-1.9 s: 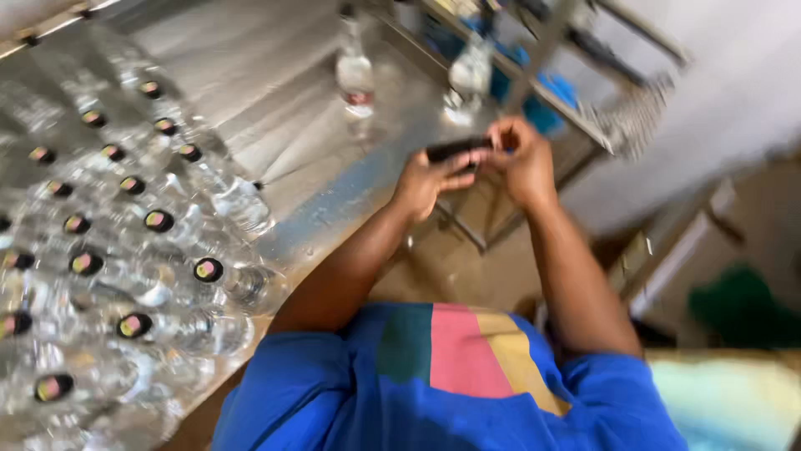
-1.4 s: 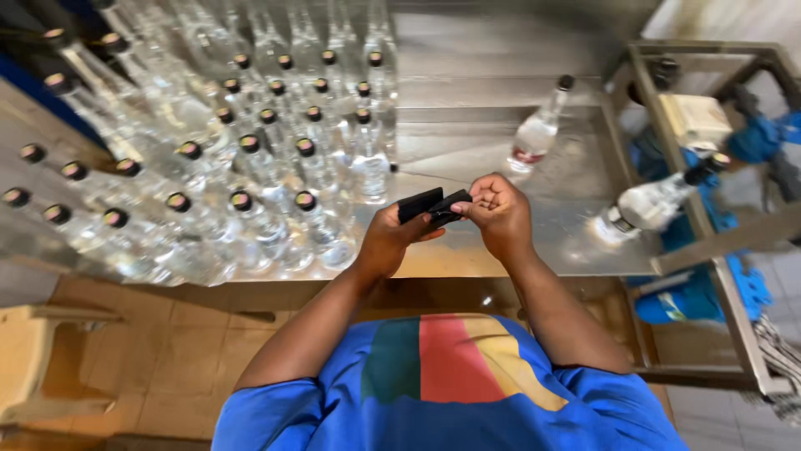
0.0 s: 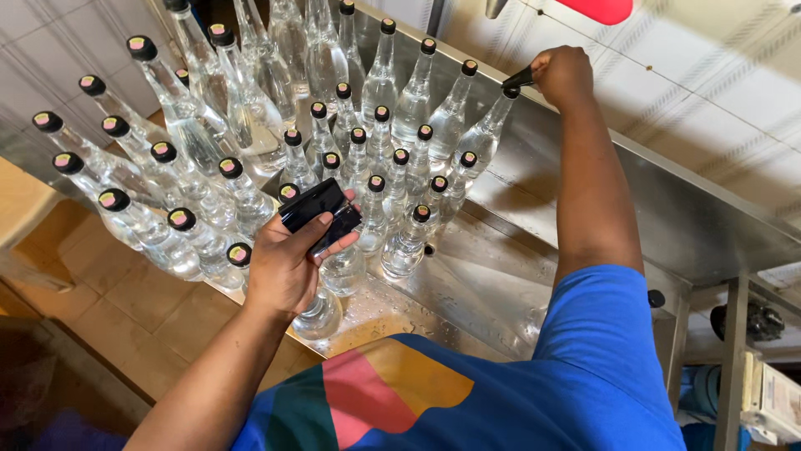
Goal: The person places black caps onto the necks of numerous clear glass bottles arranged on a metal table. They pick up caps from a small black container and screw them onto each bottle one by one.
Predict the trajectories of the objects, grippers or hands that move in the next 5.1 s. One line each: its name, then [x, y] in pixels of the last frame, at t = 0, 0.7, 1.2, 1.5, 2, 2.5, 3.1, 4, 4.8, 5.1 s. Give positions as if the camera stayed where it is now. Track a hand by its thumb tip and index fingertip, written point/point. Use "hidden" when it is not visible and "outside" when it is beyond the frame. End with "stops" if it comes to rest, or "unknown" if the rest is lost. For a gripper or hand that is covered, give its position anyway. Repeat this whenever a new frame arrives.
stack of flat black shrink sleeves: [320, 213] [314, 218] [310, 218] [312, 221] [315, 225] [322, 222] [327, 220] [285, 213] [276, 209] [277, 209]
black shrink sleeve cap: [518, 79] [518, 79] [510, 76] [513, 84] [507, 91] [499, 99] stops
black shrink sleeve cap: hidden hidden hidden hidden hidden [353, 216] [360, 216] [475, 55] [472, 51] [468, 63]
left hand: [327, 215]/[333, 191] [323, 220]/[331, 195] [319, 221]/[327, 196] [321, 225]/[329, 200] [330, 224]/[322, 207] [338, 235]/[329, 213] [329, 234]/[337, 197] [295, 218]/[296, 192] [289, 217]/[288, 187] [290, 217]/[290, 187]
right hand: [537, 74]/[528, 71] [536, 69]/[526, 64] [510, 90]/[501, 58] [495, 97]/[528, 69] [477, 80]/[499, 75] [359, 213]/[362, 207] [386, 219]/[373, 208] [488, 41]/[479, 36] [480, 12]/outside [463, 73]/[461, 65]

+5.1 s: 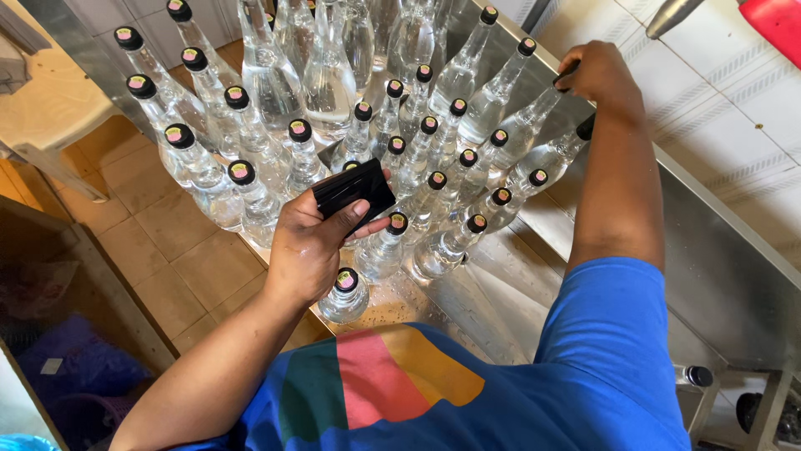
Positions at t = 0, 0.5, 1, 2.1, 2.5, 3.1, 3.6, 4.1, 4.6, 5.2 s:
stack of flat black shrink sleeves: [353, 194] [349, 197] [347, 199] [358, 203] [358, 200] [360, 199] [323, 197] [319, 195] stops
black shrink sleeve cap: [566, 76] [561, 86] [558, 86] [558, 95] stops
black shrink sleeve cap: hidden hidden hidden hidden [396, 182] [403, 192] [554, 46] [539, 37] [536, 49] [536, 30]
left hand: [365, 207]/[371, 175] [362, 210]/[366, 176] [359, 212]/[365, 179] [376, 207]/[367, 184] [373, 211]/[371, 183] [364, 209]/[369, 180] [330, 204]/[334, 173] [327, 202]/[333, 175] [325, 201]/[330, 175] [322, 201]/[326, 178]
right hand: [556, 86]/[558, 77] [546, 93]/[574, 69] [536, 102]/[568, 80] [403, 222]/[411, 163] [394, 192]/[398, 183] [427, 201]/[410, 183] [571, 46]/[570, 29] outside [524, 44]/[537, 35] [520, 55]/[539, 14]

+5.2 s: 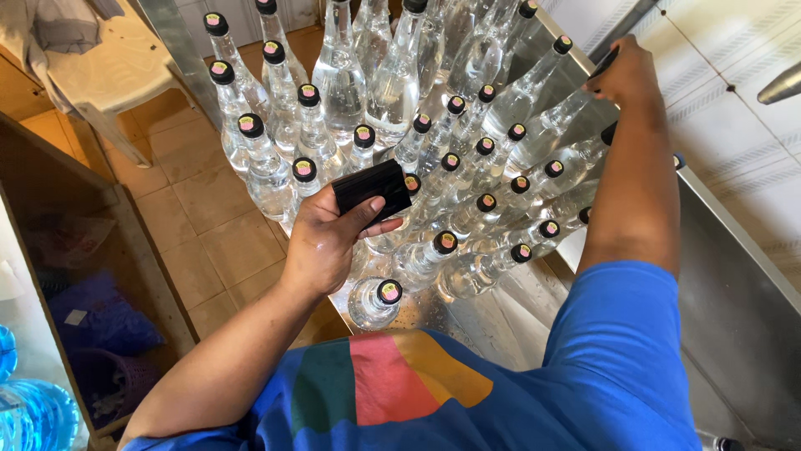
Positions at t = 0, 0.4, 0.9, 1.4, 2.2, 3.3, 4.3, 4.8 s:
stack of flat black shrink sleeves: [372, 193] [368, 192] [365, 189] [369, 195] [385, 193] [364, 184] [360, 194] [369, 228]
black shrink sleeve cap: [603, 65] [590, 88] stops
black shrink sleeve cap: hidden hidden hidden [412, 183] [421, 186] [577, 42] [549, 57] [559, 53]
left hand: [379, 203]/[385, 181] [373, 204]/[378, 185] [377, 198]/[376, 181] [390, 199]/[386, 181] [387, 203]/[393, 169] [368, 193]/[372, 168] [364, 201]/[365, 173] [389, 232]/[380, 209]
right hand: [584, 87]/[611, 50] [568, 80]/[614, 73] [559, 58]/[586, 26] [397, 186]/[409, 181] [444, 206]/[438, 189] [597, 39]/[592, 35] [536, 57]/[589, 3] [406, 230]/[417, 197]

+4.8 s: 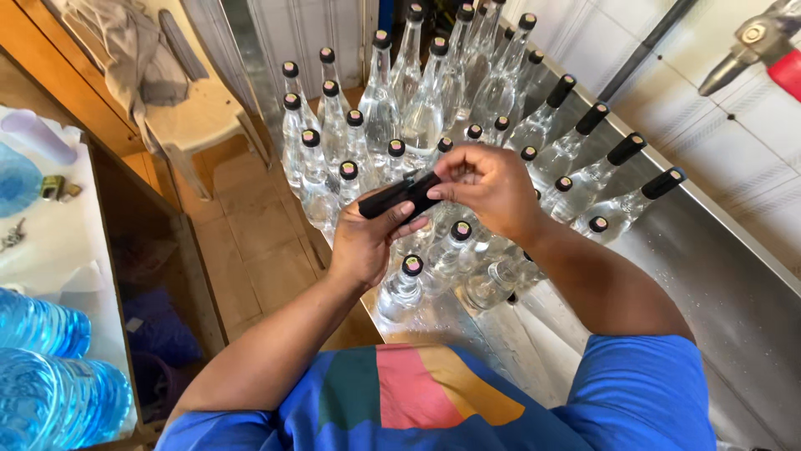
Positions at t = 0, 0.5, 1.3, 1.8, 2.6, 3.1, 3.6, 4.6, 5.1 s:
stack of flat black shrink sleeves: [398, 198] [367, 185] [383, 187] [374, 196] [369, 191] [371, 194] stops
black shrink sleeve cap: [425, 187] [397, 178] [550, 60] [548, 57] stops
left hand: [414, 203]/[407, 188] [380, 191]/[382, 172] [385, 193]/[391, 176] [381, 201]/[385, 182] [377, 195]/[382, 179] [380, 199]/[383, 182] stops
right hand: [426, 195]/[435, 171] [407, 172]/[413, 171] [563, 58]/[562, 49] unknown

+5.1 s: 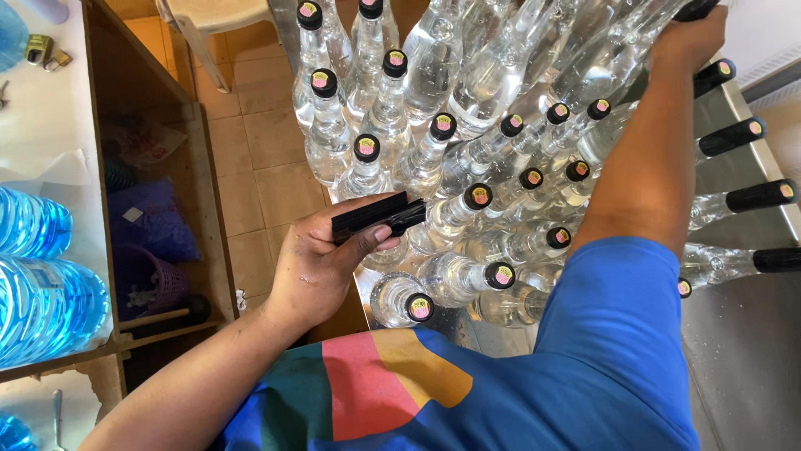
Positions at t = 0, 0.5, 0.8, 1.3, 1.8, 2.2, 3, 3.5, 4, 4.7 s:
stack of flat black shrink sleeves: [378, 218] [380, 225] [382, 226] [383, 226] [380, 225] [384, 227] [435, 283] [450, 371] [458, 324] [490, 333]
black shrink sleeve cap: [695, 10] [687, 16] [694, 20] [687, 19] [691, 24] [689, 28] hidden hidden hidden hidden
black shrink sleeve cap: hidden hidden hidden hidden hidden hidden [480, 321] [486, 428] [613, 370] [593, 322]
left hand: [387, 229]/[399, 199] [389, 236]/[399, 206] [391, 238]/[402, 208] [392, 242]/[402, 212] [389, 237]/[401, 209] [394, 241]/[405, 211] [461, 318]/[466, 289] [439, 390]/[485, 387] [467, 341]/[478, 318] [502, 347]/[507, 324]
right hand: [697, 15]/[702, 11] [692, 23]/[696, 8] [677, 21]/[696, 28] [674, 30]/[691, 24] [719, 10]/outside [702, 26]/[697, 20] [475, 308]/[504, 301] [481, 406]/[500, 418] [623, 377]/[626, 371] [577, 327]/[575, 310]

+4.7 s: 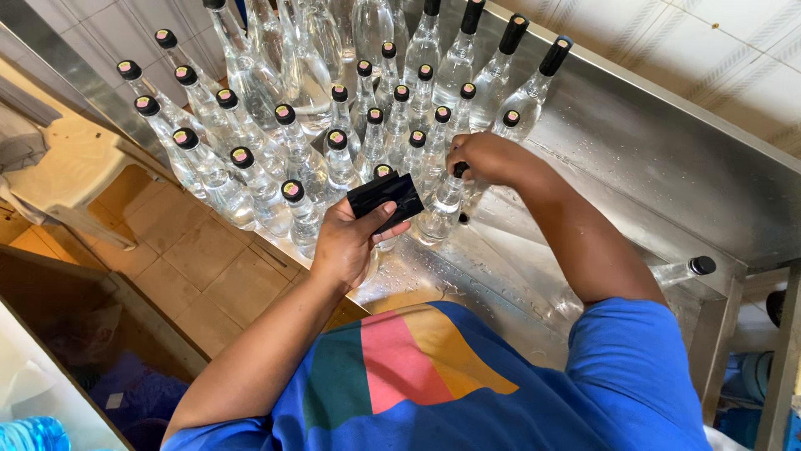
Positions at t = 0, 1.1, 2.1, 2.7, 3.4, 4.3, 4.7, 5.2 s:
stack of flat black shrink sleeves: [386, 200] [403, 208] [403, 212] [338, 181] [326, 189] [323, 192] [334, 188] [330, 192]
black shrink sleeve cap: hidden hidden [439, 203] [451, 134] [416, 135] [409, 153] [407, 151] [404, 147]
black shrink sleeve cap: hidden hidden hidden hidden hidden hidden [367, 173] [366, 189]
left hand: [395, 201]/[392, 189] [413, 210]/[410, 197] [411, 224]/[415, 203] [353, 181]/[345, 167] [336, 189]/[330, 173] [337, 187]/[330, 178] [359, 195]/[349, 177] [332, 204]/[335, 176]
right hand: [463, 183]/[454, 174] [447, 186]/[454, 159] [437, 205]/[458, 185] [471, 134]/[461, 126] [410, 122]/[401, 104] [399, 154]/[393, 119] [370, 181]/[373, 172] [397, 182]/[381, 171]

